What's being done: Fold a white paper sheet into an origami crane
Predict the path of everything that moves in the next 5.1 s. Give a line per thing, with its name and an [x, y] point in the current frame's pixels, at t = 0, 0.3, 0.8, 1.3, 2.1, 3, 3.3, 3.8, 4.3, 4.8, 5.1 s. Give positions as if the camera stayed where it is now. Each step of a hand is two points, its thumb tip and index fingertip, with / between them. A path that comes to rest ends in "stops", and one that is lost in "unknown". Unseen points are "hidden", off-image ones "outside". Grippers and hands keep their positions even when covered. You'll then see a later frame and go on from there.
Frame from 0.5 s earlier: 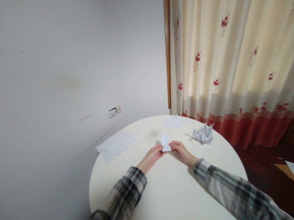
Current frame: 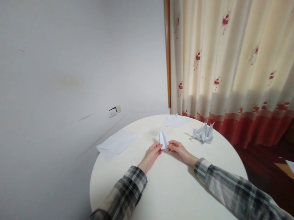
white origami paper crane: [163, 141] [164, 140] [164, 141] [163, 143] [162, 144] [161, 149] stops
left hand: [162, 145]/[162, 147] [163, 146]/[162, 147] [166, 148]/[163, 148] [166, 149]/[163, 150] [164, 147]/[162, 151] [165, 146]/[166, 145] [165, 146]/[166, 144] [162, 142]/[164, 141] [160, 140]/[164, 140] [159, 140]/[163, 140] [157, 139]/[162, 139]
right hand: [168, 147]/[167, 145] [169, 146]/[169, 147] [167, 148]/[168, 147] [166, 149]/[169, 149] [165, 150]/[167, 150] [164, 153]/[163, 152] [165, 152]/[165, 154] [165, 152]/[165, 155] stops

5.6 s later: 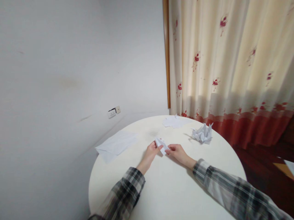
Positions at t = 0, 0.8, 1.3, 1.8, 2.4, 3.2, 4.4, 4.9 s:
left hand: [163, 145]/[162, 140] [165, 149]/[162, 151] [164, 148]/[163, 145] [161, 146]/[160, 145] [162, 146]/[161, 144] [161, 146]/[160, 146] [161, 146]/[160, 147] [164, 149]/[163, 149]
right hand: [166, 151]/[166, 153] [166, 149]/[169, 150] [166, 146]/[165, 146] [167, 145]/[165, 145] [167, 147]/[166, 142] [168, 146]/[168, 145] [168, 145]/[168, 146] [167, 148]/[166, 147]

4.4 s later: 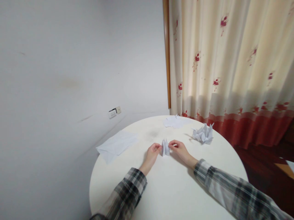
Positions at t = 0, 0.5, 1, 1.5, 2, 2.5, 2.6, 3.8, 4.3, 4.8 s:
left hand: [162, 147]/[161, 148] [165, 150]/[164, 149] [163, 149]/[162, 149] [162, 148]/[161, 148] [162, 150]/[163, 150] [162, 150]/[162, 149] [162, 150]/[162, 149] [162, 152]/[161, 153] stops
right hand: [169, 146]/[168, 146] [168, 148]/[167, 147] [168, 147]/[168, 148] [169, 146]/[169, 147] [169, 149]/[168, 149] [169, 149]/[169, 149] [170, 150]/[170, 150] stops

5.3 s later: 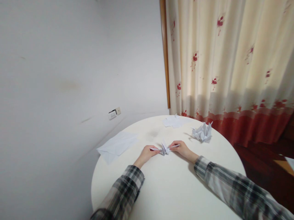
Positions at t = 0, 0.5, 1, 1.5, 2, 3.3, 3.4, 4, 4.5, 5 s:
white origami paper crane: [164, 149] [165, 149] [165, 149] [164, 144] [164, 143] [164, 148] [165, 148] [167, 149] stops
left hand: [161, 151]/[159, 152] [160, 151]/[159, 152] [160, 150]/[160, 150] [160, 146]/[161, 147] [160, 145]/[160, 147] [160, 145]/[160, 143] [159, 144]/[160, 142] [163, 145]/[164, 144] [164, 146]/[162, 145] [163, 144]/[164, 145]
right hand: [170, 149]/[170, 149] [170, 149]/[171, 148] [170, 149]/[170, 148] [171, 145]/[170, 144] [171, 144]/[170, 143] [170, 144]/[169, 140] [170, 144]/[169, 141] [171, 140]/[171, 139] [168, 144]/[166, 145] [167, 145]/[166, 146]

